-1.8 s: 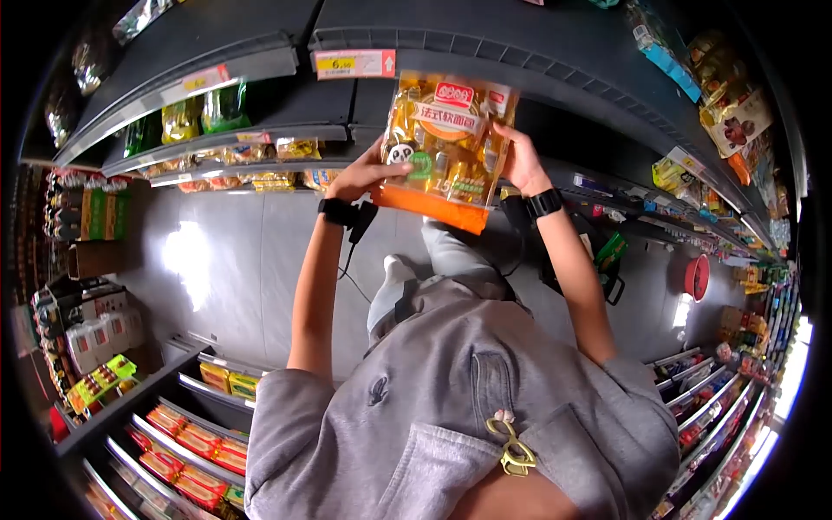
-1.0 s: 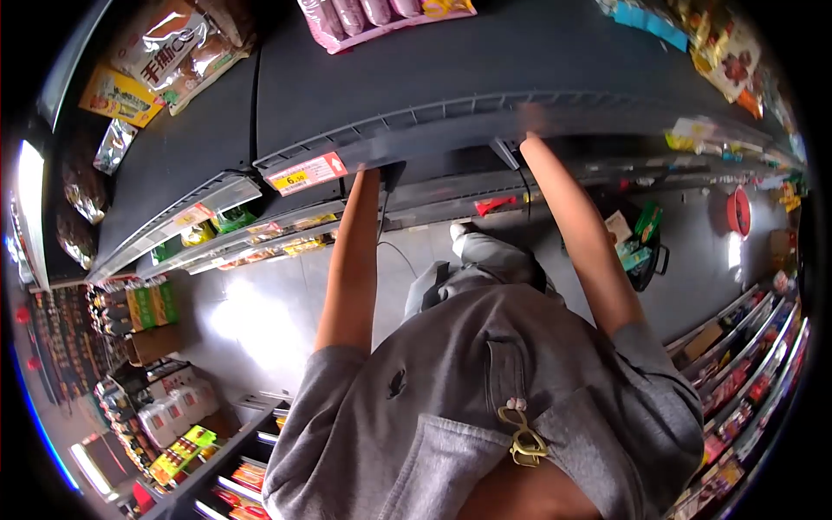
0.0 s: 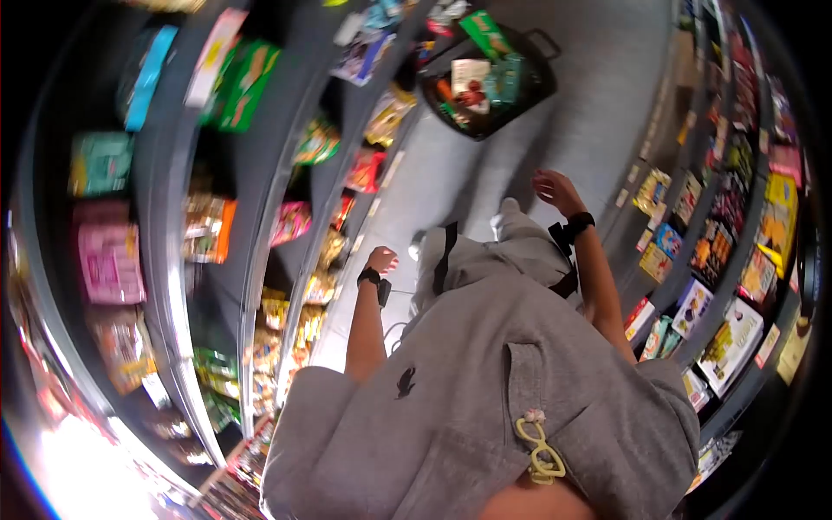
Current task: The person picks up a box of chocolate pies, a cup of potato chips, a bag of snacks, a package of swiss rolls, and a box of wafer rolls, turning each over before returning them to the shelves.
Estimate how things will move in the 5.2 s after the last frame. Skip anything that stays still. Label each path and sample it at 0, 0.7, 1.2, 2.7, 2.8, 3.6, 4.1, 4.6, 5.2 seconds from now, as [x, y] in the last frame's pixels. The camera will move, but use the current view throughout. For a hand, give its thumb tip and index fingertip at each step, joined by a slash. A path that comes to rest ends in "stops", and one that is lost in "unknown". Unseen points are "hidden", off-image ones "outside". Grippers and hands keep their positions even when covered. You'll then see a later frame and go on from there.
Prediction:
black shopping basket: [485, 81] [485, 81] [485, 81] [485, 58] [486, 62] [490, 64] [492, 82] [488, 107] [483, 112]
green box of wafer rolls: [485, 35] [485, 35] [485, 35] [485, 35] [485, 35] [485, 35] [485, 35] [485, 35] [481, 56]
teal swiss roll package: [498, 86] [498, 86] [492, 84] [489, 75] [482, 72] [495, 92] [485, 112] stops
teal swiss roll package: [512, 78] [512, 78] [515, 89] [463, 42] stops
left hand: [394, 255]/[395, 258] [498, 132]/[495, 136] [507, 98]/[479, 100] [490, 68]/[482, 70] [485, 64]/[477, 64] [520, 65]/[505, 71] [544, 63]/[528, 65] [542, 107]/[533, 106] [494, 63]/[494, 72]
right hand: [546, 173]/[537, 171] [550, 79]/[548, 83] [521, 82]/[523, 78] [502, 33]/[501, 19] [507, 38]/[506, 28] [596, 7]/[594, 9] [521, 15]/[518, 15] [539, 50]/[527, 60] [492, 36]/[484, 37]

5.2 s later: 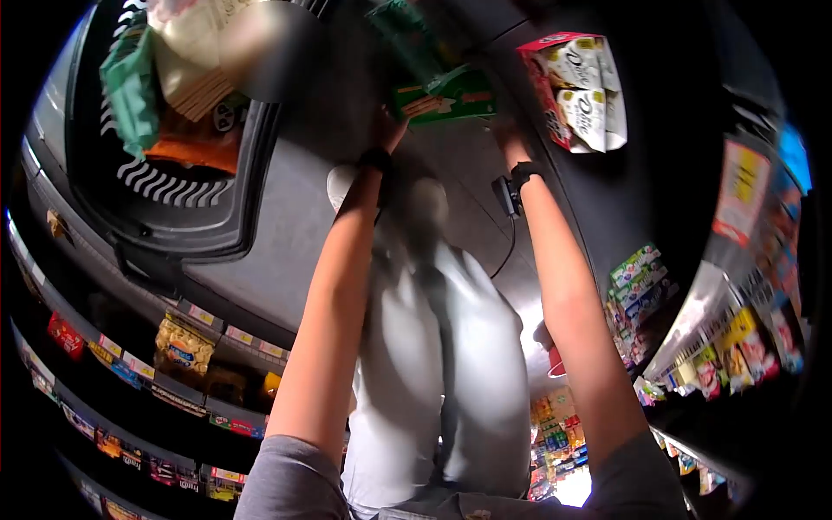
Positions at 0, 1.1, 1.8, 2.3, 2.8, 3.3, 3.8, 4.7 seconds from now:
green box of wafer rolls: [445, 100] [138, 133] [128, 93] stops
teal swiss roll package: [133, 88] [133, 88] [133, 88] [133, 88] [130, 107] [128, 129] [128, 153] hidden
teal swiss roll package: [413, 42] [413, 42] [415, 41] [420, 178] [49, 236] [131, 85] [85, 107] hidden
left hand: [406, 118]/[389, 110] [121, 224]/[88, 202] [417, 50]/[408, 41] [414, 226]/[384, 216] [35, 287]/[61, 231] [90, 114]/[117, 130] [70, 124]/[100, 113] unknown
right hand: [481, 143]/[488, 128] [297, 65]/[282, 58] [439, 74]/[451, 49] [461, 230]/[468, 227] unknown

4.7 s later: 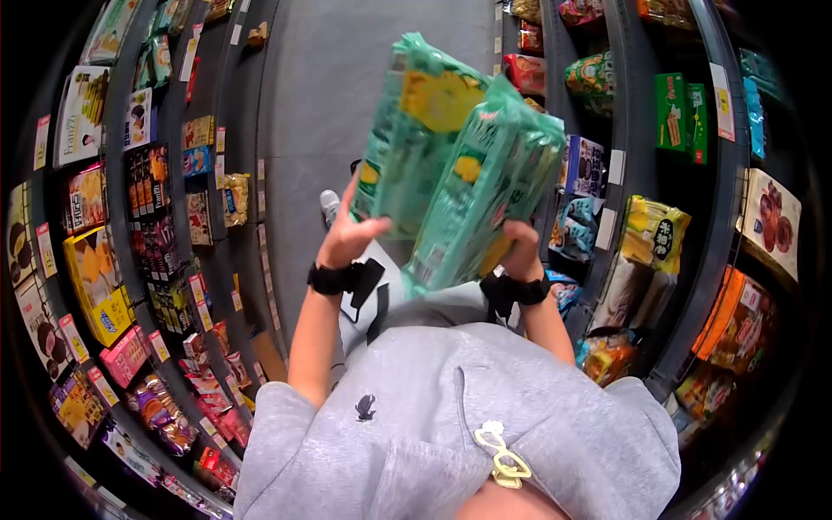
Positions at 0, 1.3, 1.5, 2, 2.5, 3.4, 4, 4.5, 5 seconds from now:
teal swiss roll package: [410, 136] outside outside outside hidden hidden hidden hidden hidden
teal swiss roll package: [487, 188] outside outside outside hidden outside outside outside outside
left hand: [378, 221]/[375, 163] outside outside unknown

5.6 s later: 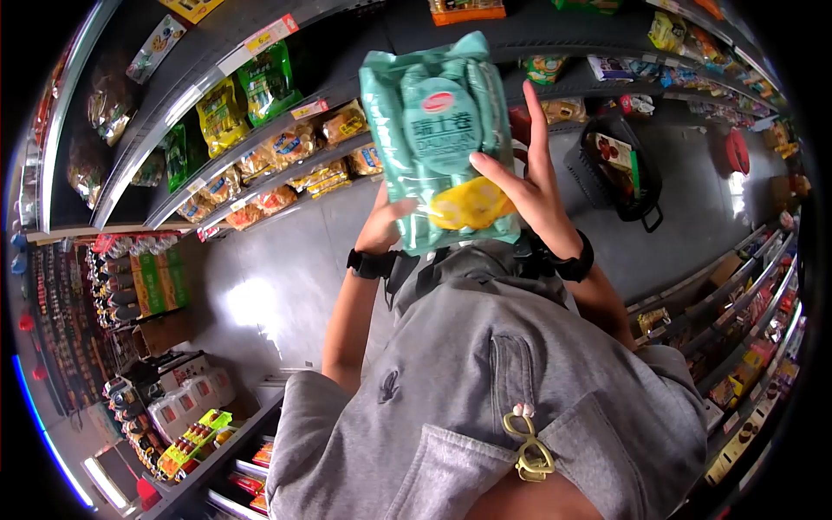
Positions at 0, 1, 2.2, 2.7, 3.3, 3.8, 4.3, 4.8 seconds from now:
teal swiss roll package: [381, 143] [552, 62] [582, 166] [660, 142] outside outside outside outside
teal swiss roll package: [445, 143] [608, 88] [622, 181] [683, 165] hidden outside outside outside
left hand: [415, 205]/[415, 158] [556, 94]/[524, 57] unknown
right hand: [478, 162]/[520, 90] [603, 129]/[610, 98] [658, 217]/[637, 209] [702, 197]/[681, 179] unknown

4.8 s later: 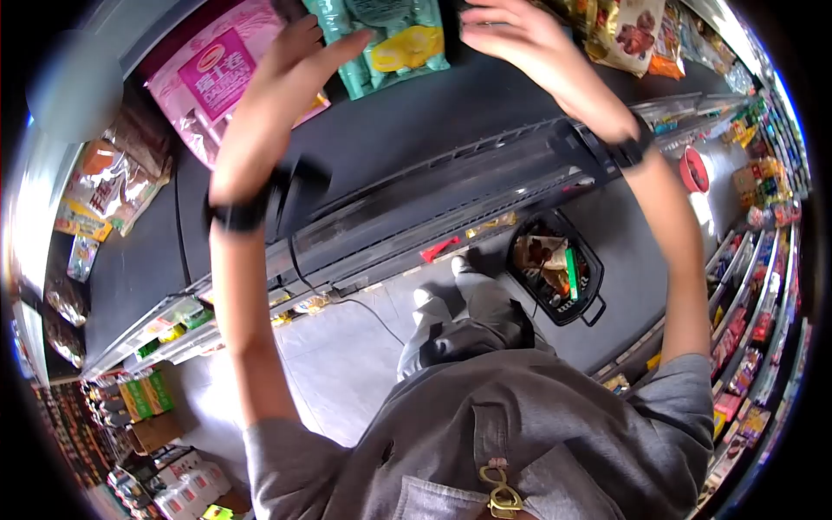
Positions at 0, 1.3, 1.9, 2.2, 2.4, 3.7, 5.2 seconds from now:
green box of wafer rolls: [572, 273] [572, 273] [572, 273] [572, 272] [576, 274] [654, 354] [688, 316]
left hand: [340, 64]/[346, 40] [694, 378]/[695, 357] [576, 278]/[571, 280] [575, 258]/[562, 246] [573, 260]/[562, 251] [638, 385]/[654, 374] [670, 328]/[660, 315]
right hand: [475, 42]/[474, 6] [670, 342]/[665, 336] [593, 305]/[585, 308] [579, 288]/[570, 290] [586, 289]/[579, 289] [669, 358]/[660, 343] [702, 311]/[697, 301]

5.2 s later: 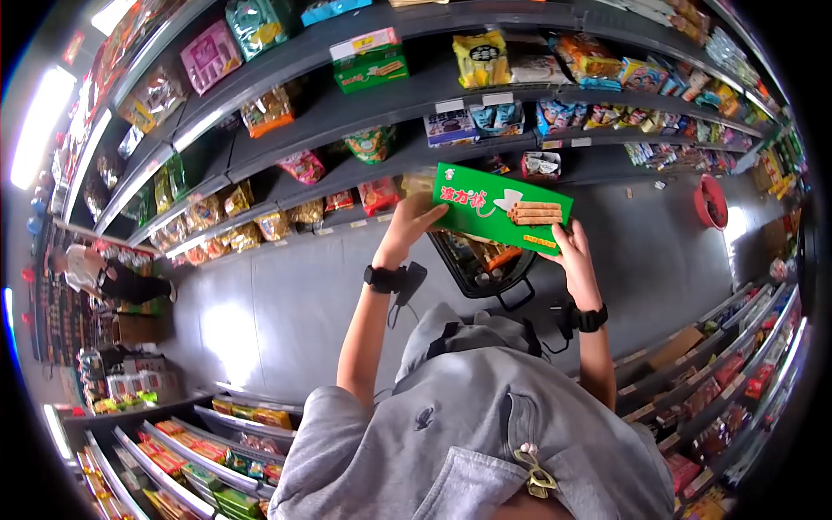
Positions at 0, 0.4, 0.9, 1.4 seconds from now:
green box of wafer rolls: [501, 211] [401, 129] [374, 86] [374, 88]
left hand: [443, 207]/[442, 197] [363, 145]/[355, 137] [350, 93]/[350, 96] [337, 89]/[326, 90]
right hand: [556, 227]/[554, 217] [439, 125]/[439, 120] [393, 77]/[403, 72] [417, 73]/[423, 70]

